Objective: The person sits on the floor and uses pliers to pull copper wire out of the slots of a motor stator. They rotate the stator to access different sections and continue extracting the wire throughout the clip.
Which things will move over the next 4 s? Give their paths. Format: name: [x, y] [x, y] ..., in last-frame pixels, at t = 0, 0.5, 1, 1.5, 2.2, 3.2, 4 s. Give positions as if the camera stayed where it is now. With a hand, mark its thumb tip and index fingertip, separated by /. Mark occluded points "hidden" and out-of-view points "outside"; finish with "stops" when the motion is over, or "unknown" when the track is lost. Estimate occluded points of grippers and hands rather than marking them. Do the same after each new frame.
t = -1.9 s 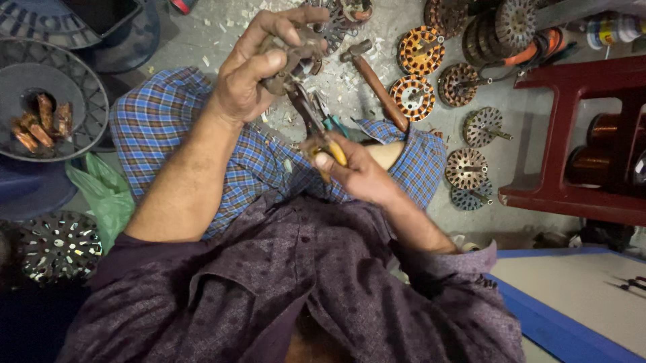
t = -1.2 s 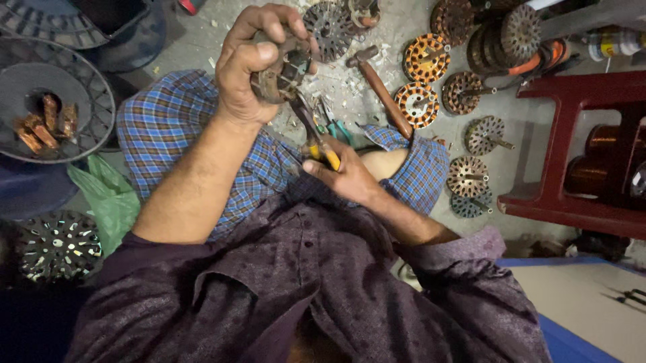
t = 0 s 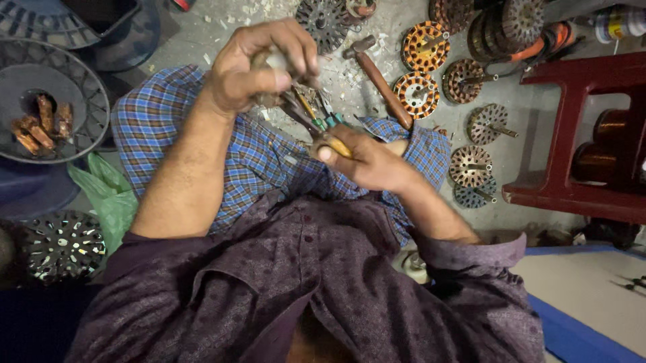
ring-shaped motor stator with copper windings: [274, 75] [253, 35] [262, 32] [287, 59] [289, 77] [250, 27] [303, 60]
yellow-handled pliers: [314, 130] [291, 87] [318, 117] [312, 138] [311, 149] [301, 113] [327, 128]
left hand: [280, 77]/[293, 69] [216, 13]/outside [222, 1]/outside [274, 35]/[287, 30] [291, 59]/[302, 64] outside [294, 40]/[324, 19]
right hand: [318, 157]/[312, 148] [279, 97]/[288, 103] [320, 149]/[304, 127] [339, 163]/[307, 142] [328, 180]/[309, 156] [300, 130]/[314, 117] [332, 154]/[317, 135]

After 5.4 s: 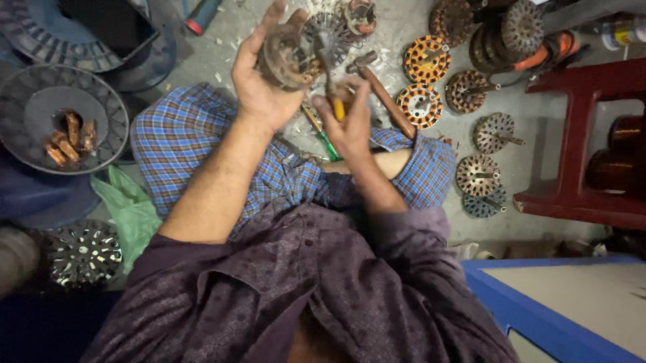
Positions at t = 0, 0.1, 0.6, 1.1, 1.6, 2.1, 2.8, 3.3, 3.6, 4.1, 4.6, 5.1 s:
ring-shaped motor stator with copper windings: [290, 58] [287, 55] [279, 52] [285, 58] [289, 62] [300, 73] [291, 68] [264, 50] [246, 48] [271, 63] [284, 89] [272, 56]
yellow-handled pliers: [330, 79] [340, 93] [335, 138] [326, 137] [322, 134] [325, 139] [320, 139] [295, 116] [296, 118] [305, 131] [317, 145] [302, 122]
left hand: [255, 32]/[278, 7] [250, 27]/[275, 3] [235, 21]/[279, 13] [258, 30]/[279, 11] [261, 26]/[300, 17] [294, 48]/[319, 45] [292, 47]/[298, 40] [243, 26]/[249, 13] [218, 29]/[227, 18] [253, 47]/[268, 35] [297, 100]/[307, 92] [252, 38]/[263, 25]
right hand: [318, 101]/[342, 88] [332, 114]/[335, 121] [328, 164]/[321, 180] [330, 165]/[314, 158] [333, 156]/[311, 140] [346, 149]/[320, 144] [328, 153]/[314, 163] [285, 134]/[298, 138] [297, 138]/[320, 135] [313, 162]/[296, 135] [321, 166]/[323, 160] [290, 141]/[305, 144]

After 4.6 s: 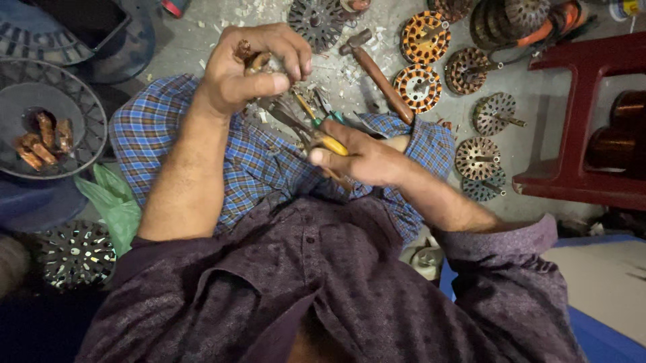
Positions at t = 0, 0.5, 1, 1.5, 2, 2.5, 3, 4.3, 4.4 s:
ring-shaped motor stator with copper windings: [264, 76] [248, 40] [248, 37] [250, 52] [266, 65] [254, 41] [270, 45] [283, 62] [284, 62]
yellow-handled pliers: [306, 134] [290, 110] [288, 102] [302, 103] [308, 114] [306, 103] [317, 102] [312, 128] [312, 128]
left hand: [278, 88]/[290, 79] [224, 20]/[235, 5] [223, 25]/outside [247, 48]/[259, 24] [290, 74]/[302, 56] [223, 12]/[241, 4] [248, 0]/outside [287, 38]/[300, 30] [288, 41]/[301, 35]
right hand: [311, 157]/[314, 149] [278, 131]/[294, 133] [278, 102]/[291, 106] [309, 119]/[308, 107] [301, 131]/[304, 108] [300, 126]/[323, 131] [315, 123]/[323, 110] [335, 133]/[311, 131] [336, 134]/[311, 134]

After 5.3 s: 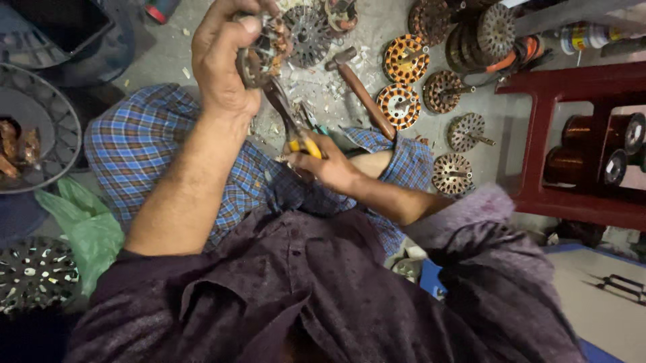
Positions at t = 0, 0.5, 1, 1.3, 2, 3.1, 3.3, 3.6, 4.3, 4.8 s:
ring-shaped motor stator with copper windings: [262, 51] [235, 39] [247, 56] [261, 63] [267, 54] [258, 56] [253, 51] [262, 58] [271, 66] [235, 39]
yellow-handled pliers: [291, 123] [274, 108] [285, 124] [293, 127] [293, 120] [296, 122] [290, 127] [296, 129] [298, 134] [275, 112]
left hand: [249, 29]/[256, 12] [205, 15]/outside [224, 41]/[237, 21] [261, 70]/[273, 53] [254, 45]/[265, 26] [227, 17]/[255, 23] [214, 11]/[255, 12] [238, 18]/[271, 22] [273, 57]/[282, 43] [213, 15]/[218, 2]
right hand: [292, 158]/[289, 152] [267, 120]/[282, 123] [283, 147]/[277, 133] [297, 154]/[286, 135] [282, 139]/[295, 145] [299, 151]/[287, 129] [295, 161]/[284, 133] [304, 154]/[286, 133] [306, 158]/[293, 154] [269, 139]/[270, 128]

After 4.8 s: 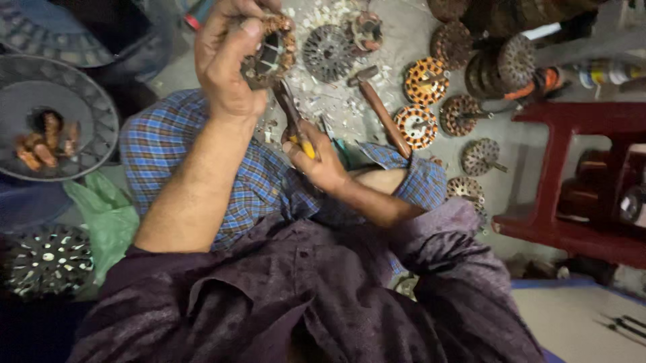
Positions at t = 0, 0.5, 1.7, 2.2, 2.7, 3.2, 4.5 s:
ring-shaped motor stator with copper windings: [268, 53] [250, 53] [293, 97] [289, 95] [267, 84] [281, 92] [283, 77]
yellow-handled pliers: [296, 122] [298, 129] [313, 152] [310, 148] [302, 137] [309, 147] [330, 127]
left hand: [250, 31]/[255, 18] [212, 22]/[239, 20] [303, 97]/[318, 88] [307, 99]/[315, 90] [241, 66]/[257, 52] [284, 102]/[302, 91] [265, 40]/[287, 39]
right hand: [288, 148]/[289, 138] [293, 146]/[320, 135] [321, 171]/[304, 160] [309, 173]/[319, 171] [294, 151]/[318, 133] [307, 172]/[303, 149] [329, 149]/[324, 133]

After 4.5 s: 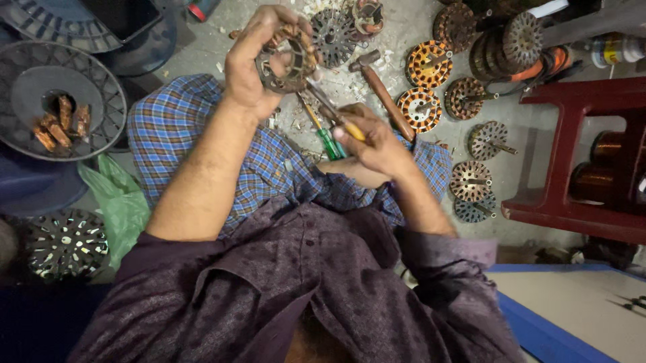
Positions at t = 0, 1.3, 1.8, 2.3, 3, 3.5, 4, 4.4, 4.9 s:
ring-shaped motor stator with copper windings: [286, 59] [297, 57] [289, 40] [263, 19] [273, 30] [288, 48] [297, 62] [289, 60] [272, 42]
yellow-handled pliers: [334, 112] [317, 130] [312, 117] [299, 100] [306, 112] [318, 123] [313, 135] [311, 130] [306, 113]
left hand: [267, 20]/[290, 19] [292, 21]/[304, 22] [278, 4]/outside outside outside [283, 29]/[309, 17] [305, 64]/[321, 55] [296, 68]/[308, 57] [243, 21]/[258, 4]
right hand: [334, 135]/[328, 119] [317, 155]/[312, 149] [312, 141]/[304, 145] [290, 119]/[307, 110] [313, 146]/[299, 121] [334, 146]/[316, 131] [316, 159]/[309, 159] [311, 152]/[305, 159] [299, 130]/[325, 121]

